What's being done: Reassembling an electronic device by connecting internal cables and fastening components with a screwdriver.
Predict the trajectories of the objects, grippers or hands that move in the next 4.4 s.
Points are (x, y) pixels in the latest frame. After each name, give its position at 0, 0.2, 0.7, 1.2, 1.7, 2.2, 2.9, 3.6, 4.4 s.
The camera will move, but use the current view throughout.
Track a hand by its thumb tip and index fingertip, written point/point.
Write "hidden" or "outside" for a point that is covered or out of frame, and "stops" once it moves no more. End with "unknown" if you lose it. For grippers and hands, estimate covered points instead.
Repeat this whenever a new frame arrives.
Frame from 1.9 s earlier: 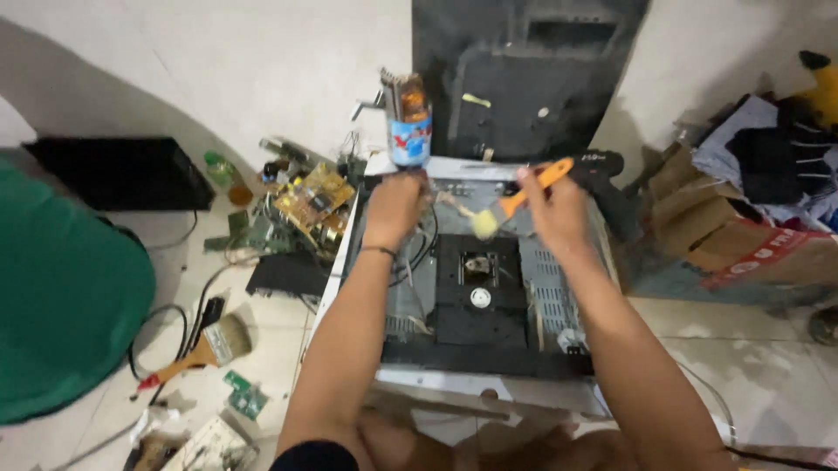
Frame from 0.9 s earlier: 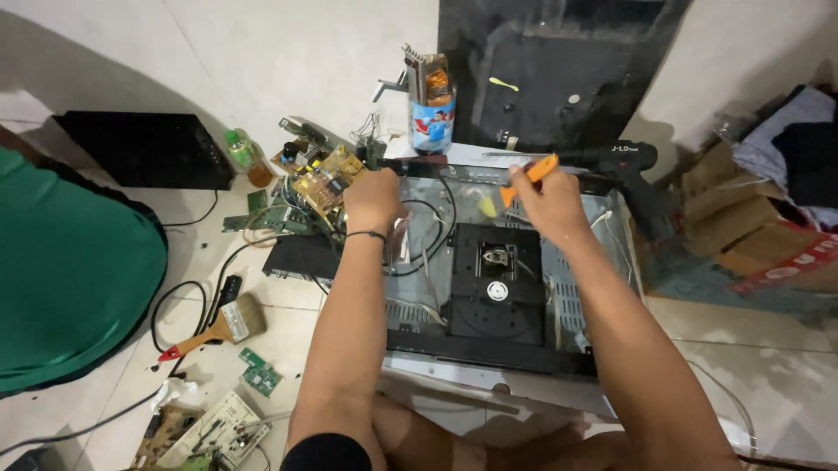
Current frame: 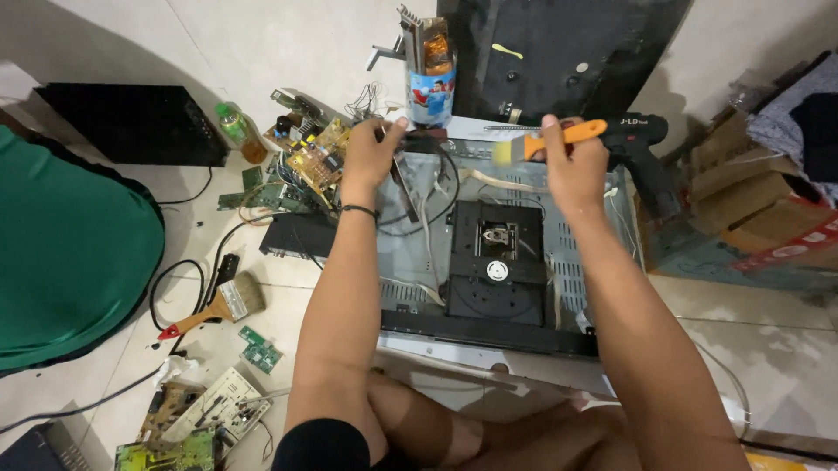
small orange-handled paintbrush: (547, 141) (534, 159) (542, 153) (539, 160) (537, 158) (536, 158) (535, 164) stops
silver disc tray cover strip: (399, 183) (397, 165) (425, 116) (479, 376) (484, 355) (488, 355) (498, 353) (503, 350) (506, 353)
left hand: (403, 120)/(394, 132) (404, 119)/(394, 106) (455, 104)/(442, 93) (459, 395)/(437, 340) (462, 371)/(431, 355) (449, 371)/(449, 350) (468, 354)/(462, 314) (506, 357)/(485, 317) (489, 354)/(472, 317)
right hand: (544, 122)/(541, 140) (531, 145)/(532, 162) (540, 137)/(542, 154) (535, 145)/(537, 164) (535, 144)/(537, 166) (533, 143)/(537, 168) (530, 148)/(536, 169) (528, 148)/(532, 169) (525, 153)/(530, 171)

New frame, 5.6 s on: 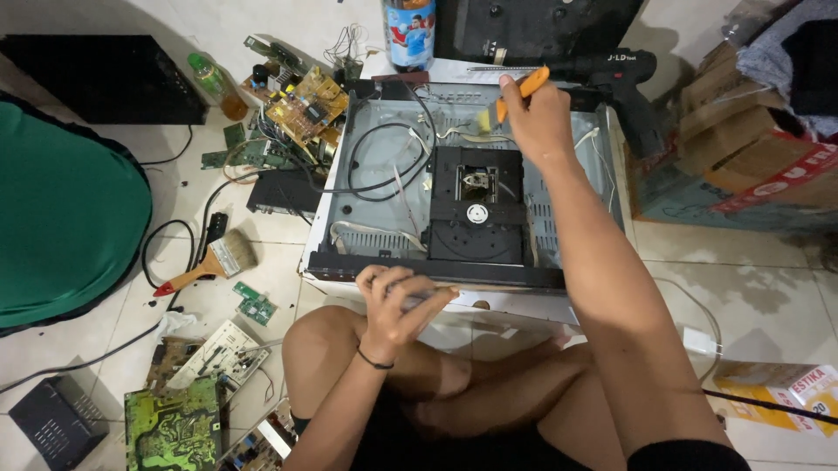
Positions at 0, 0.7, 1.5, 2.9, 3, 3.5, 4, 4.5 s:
small orange-handled paintbrush: (513, 97) (513, 91) (506, 92) (449, 358) (448, 401) (452, 388) (466, 402) (566, 211)
left hand: (453, 290)/(451, 289) (447, 281)/(429, 254) (442, 273)/(426, 246) (424, 277)/(434, 247) (416, 278)/(431, 249) (418, 281)/(432, 251) (451, 290)/(431, 249) (437, 279)/(425, 237)
right hand: (508, 83)/(512, 105) (506, 78)/(511, 101) (506, 75)/(502, 84) (411, 367)/(436, 362) (414, 441)/(431, 424) (406, 405)/(444, 396) (422, 433)/(451, 420) (562, 190)/(583, 207)

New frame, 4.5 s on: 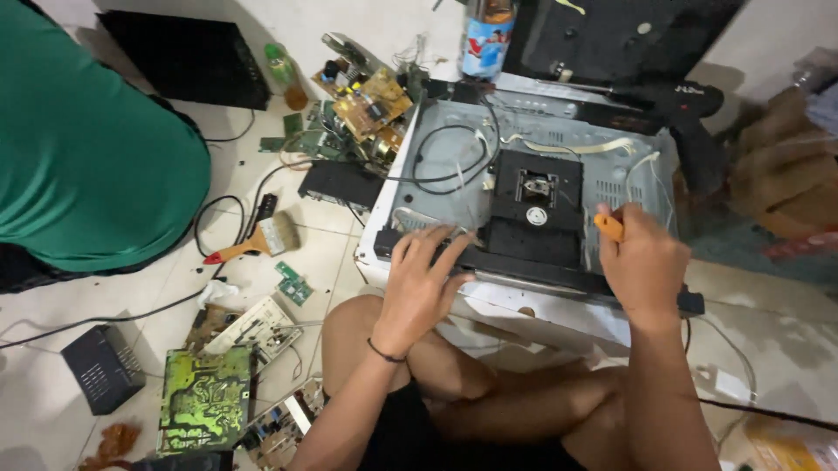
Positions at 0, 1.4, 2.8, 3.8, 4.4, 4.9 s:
left hand: (474, 276)/(469, 233) (410, 265)/(403, 233) (430, 270)/(433, 240) (435, 235)/(441, 219) (471, 248)/(475, 242) (442, 241)/(437, 228)
right hand: (607, 209)/(626, 228) (608, 219)/(623, 230) (607, 220)/(618, 236) (739, 358)/(740, 371) unknown

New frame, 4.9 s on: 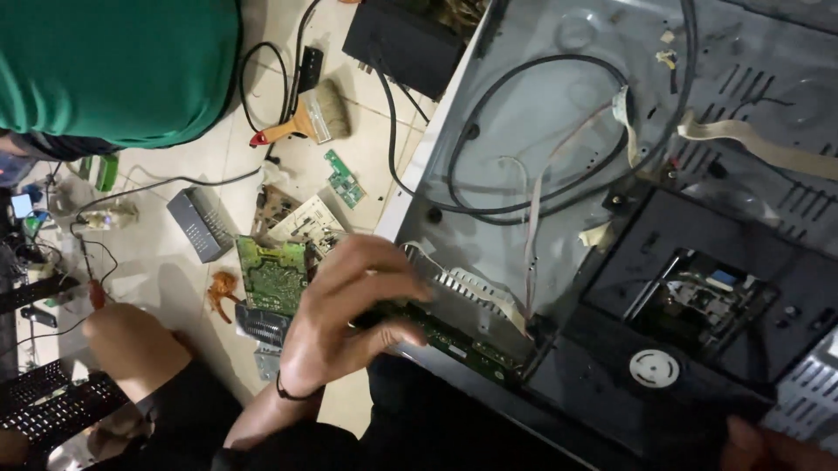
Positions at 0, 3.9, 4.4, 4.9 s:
right hand: (797, 447)/(798, 417) outside/(802, 462) (730, 442)/outside (770, 467)/(755, 450)

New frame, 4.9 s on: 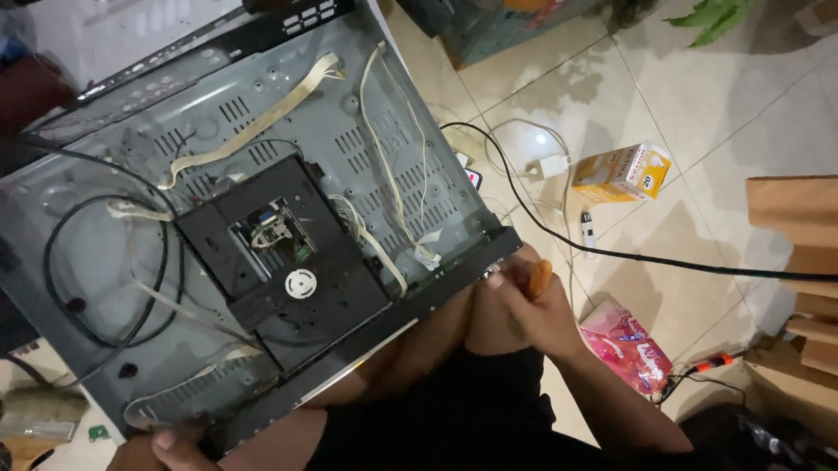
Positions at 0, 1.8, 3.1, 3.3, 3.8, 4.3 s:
small orange-handled paintbrush: (538, 279) (509, 307) (534, 301) (521, 326) (535, 306) (527, 321)
left hand: (159, 426)/(191, 438) (372, 426)/(377, 391) (474, 335)/(485, 295) (461, 335)/(469, 298) (467, 337)/(467, 315) (467, 340)/(469, 327)
right hand: (497, 284)/(494, 280) (475, 302)/(479, 281) (496, 299)/(492, 263) (484, 310)/(486, 267) (493, 299)/(493, 268) (487, 305)/(489, 265)

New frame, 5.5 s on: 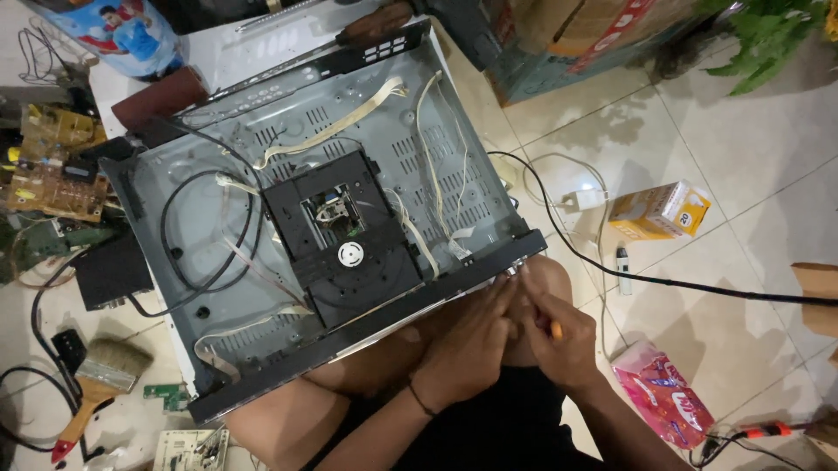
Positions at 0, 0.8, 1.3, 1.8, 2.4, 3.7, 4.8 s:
small orange-handled paintbrush: (555, 330) (587, 297) (536, 360) (551, 345) (615, 341) (235, 274) (237, 276)
small red-handled tool: hidden hidden hidden hidden (641, 304) (407, 252) (383, 282)
left hand: (508, 335)/(503, 341) (501, 326)/(514, 306) (528, 269)/(532, 225) (511, 255)/(527, 214) (407, 322)/(392, 292) (243, 326)/(208, 286) (227, 332)/(210, 306)
right hand: (526, 314)/(526, 273) (551, 299)/(544, 281) (531, 366)/(523, 363) (543, 357)/(533, 357) (677, 307)/(647, 283) (416, 215)/(397, 247) (379, 200)/(401, 254)

